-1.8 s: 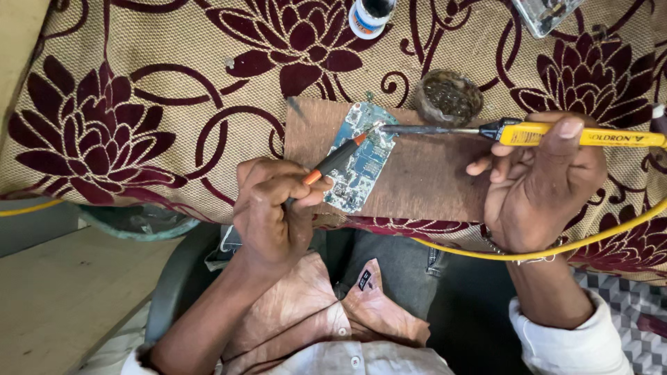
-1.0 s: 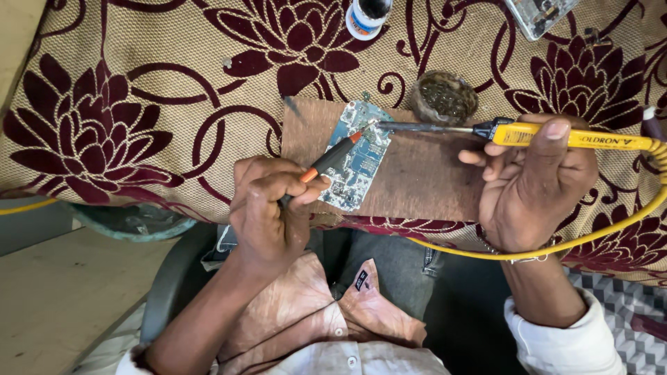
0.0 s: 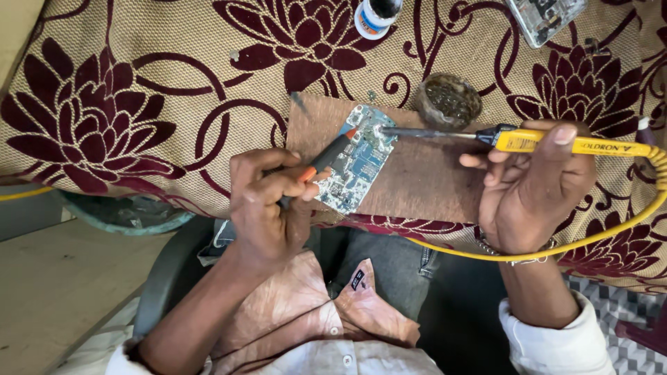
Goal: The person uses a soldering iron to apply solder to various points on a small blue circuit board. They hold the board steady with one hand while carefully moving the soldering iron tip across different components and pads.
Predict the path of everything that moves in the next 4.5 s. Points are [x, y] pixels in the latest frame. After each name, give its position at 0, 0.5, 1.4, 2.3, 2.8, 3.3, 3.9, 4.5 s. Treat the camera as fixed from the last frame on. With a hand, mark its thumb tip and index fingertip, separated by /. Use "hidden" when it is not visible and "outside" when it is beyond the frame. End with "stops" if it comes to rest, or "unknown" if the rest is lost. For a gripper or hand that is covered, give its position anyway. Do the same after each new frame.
yellow soldering iron: [518, 141] [511, 141] [510, 148] [521, 154] [520, 149] [519, 143] [520, 147] [525, 152]
black and orange screwdriver: [330, 153] [334, 143] [263, 92] stops
left hand: [319, 181]/[291, 178] [323, 176]/[303, 174] [364, 210]/[327, 156] [347, 190]/[324, 136] [344, 188]/[328, 137] [345, 187]/[327, 138] [344, 188]/[328, 142] [342, 188]/[328, 144]
right hand: [570, 139]/[518, 146] [562, 138]/[511, 145] [567, 148]/[516, 153] [589, 141]/[529, 157] [578, 143]/[526, 151] [582, 138]/[523, 144] [583, 140]/[523, 152] [588, 139]/[532, 154]

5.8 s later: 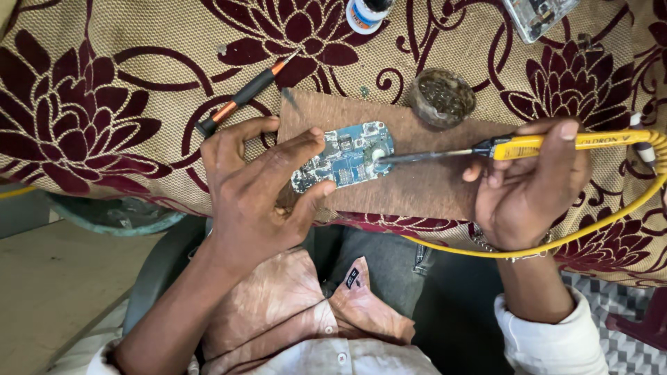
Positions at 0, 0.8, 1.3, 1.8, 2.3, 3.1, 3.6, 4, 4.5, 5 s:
yellow soldering iron: [515, 148] [524, 149] [517, 149] [516, 150] [521, 143] [520, 145] [514, 145] [509, 158] stops
right hand: [574, 134]/[519, 150] [587, 137]/[529, 152] [578, 132]/[522, 152] [573, 136]/[519, 151] [576, 140]/[526, 147] [575, 136]/[525, 147] [568, 136]/[520, 148] [567, 141]/[519, 158] [562, 149]/[521, 165] [570, 149]/[522, 162]

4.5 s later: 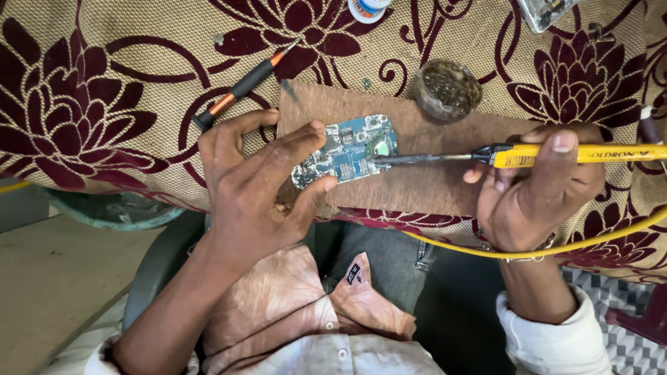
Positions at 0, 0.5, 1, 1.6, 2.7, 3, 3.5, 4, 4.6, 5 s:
yellow soldering iron: [515, 156] [516, 157] [516, 160] [512, 159] [518, 154] [522, 151] [524, 152] [530, 141] stops
right hand: [570, 143]/[526, 160] [577, 144]/[527, 157] [576, 151]/[535, 147] [571, 145]/[526, 153] [581, 142]/[528, 152] [581, 143]/[532, 147] [588, 145]/[535, 150] [591, 137]/[535, 147] [599, 137]/[542, 145] [599, 137]/[540, 149]

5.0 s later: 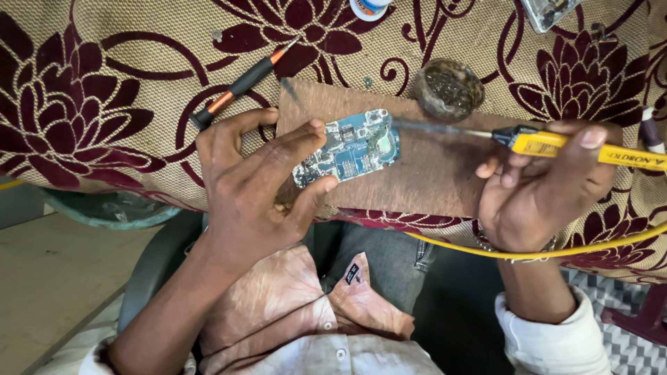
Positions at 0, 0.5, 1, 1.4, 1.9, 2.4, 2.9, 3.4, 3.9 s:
right hand: [600, 138]/[540, 149] [608, 141]/[546, 144] [606, 152]/[545, 149] [604, 153]/[546, 150] [607, 159]/[548, 150] [606, 160]/[549, 149] [600, 148]/[547, 146] [603, 144]/[549, 140] [592, 141]/[536, 146]

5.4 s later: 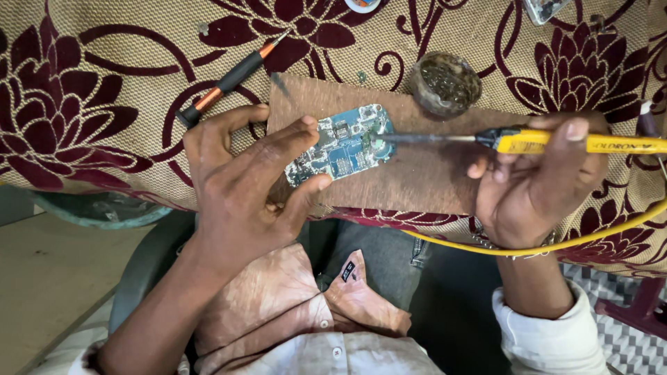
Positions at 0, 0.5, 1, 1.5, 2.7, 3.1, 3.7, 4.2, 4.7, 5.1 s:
yellow soldering iron: [520, 142] [516, 130] [522, 133] [532, 133] [538, 142] [534, 143] [532, 139] [531, 137] [530, 135] [529, 131]
right hand: [582, 129]/[532, 140] [577, 131]/[529, 134] [590, 131]/[536, 139] [594, 133]/[540, 142] [612, 137]/[546, 146] [602, 141]/[543, 148] [603, 138]/[545, 141] [602, 136]/[542, 143] [599, 136]/[537, 141] [594, 132]/[537, 136]

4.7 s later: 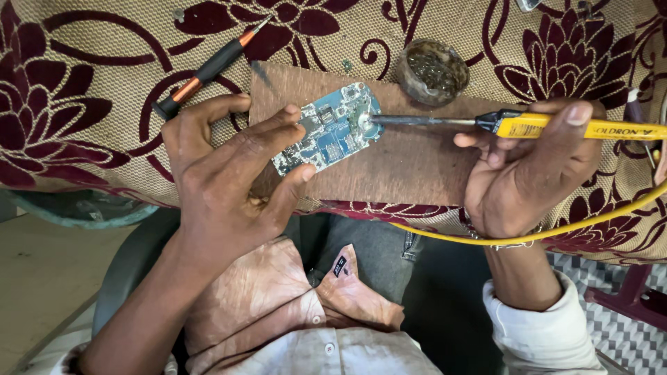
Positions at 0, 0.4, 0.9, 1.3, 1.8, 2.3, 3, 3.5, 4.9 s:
yellow soldering iron: [519, 125] [518, 121] [520, 118] [522, 116] [532, 117] [532, 131] [571, 129] [568, 130] [532, 153]
blue circuit board: [327, 130] [328, 131] [329, 132] [329, 131] [330, 131] [332, 131] [336, 131] [337, 133] [342, 137]
left hand: [316, 168]/[299, 129] [314, 168]/[298, 130] [314, 169]/[297, 130] [316, 169]/[297, 132] [319, 169]/[297, 131] [320, 168]/[301, 130] [326, 169]/[305, 128] [326, 170]/[306, 129] [320, 180]/[318, 153]
right hand: [587, 125]/[526, 131] [582, 121]/[526, 126] [587, 124]/[529, 123] [591, 127]/[528, 123] [612, 128]/[540, 121] [586, 135]/[550, 134] [612, 104]/[573, 129] [623, 100]/[571, 126] [623, 152]/[544, 143]

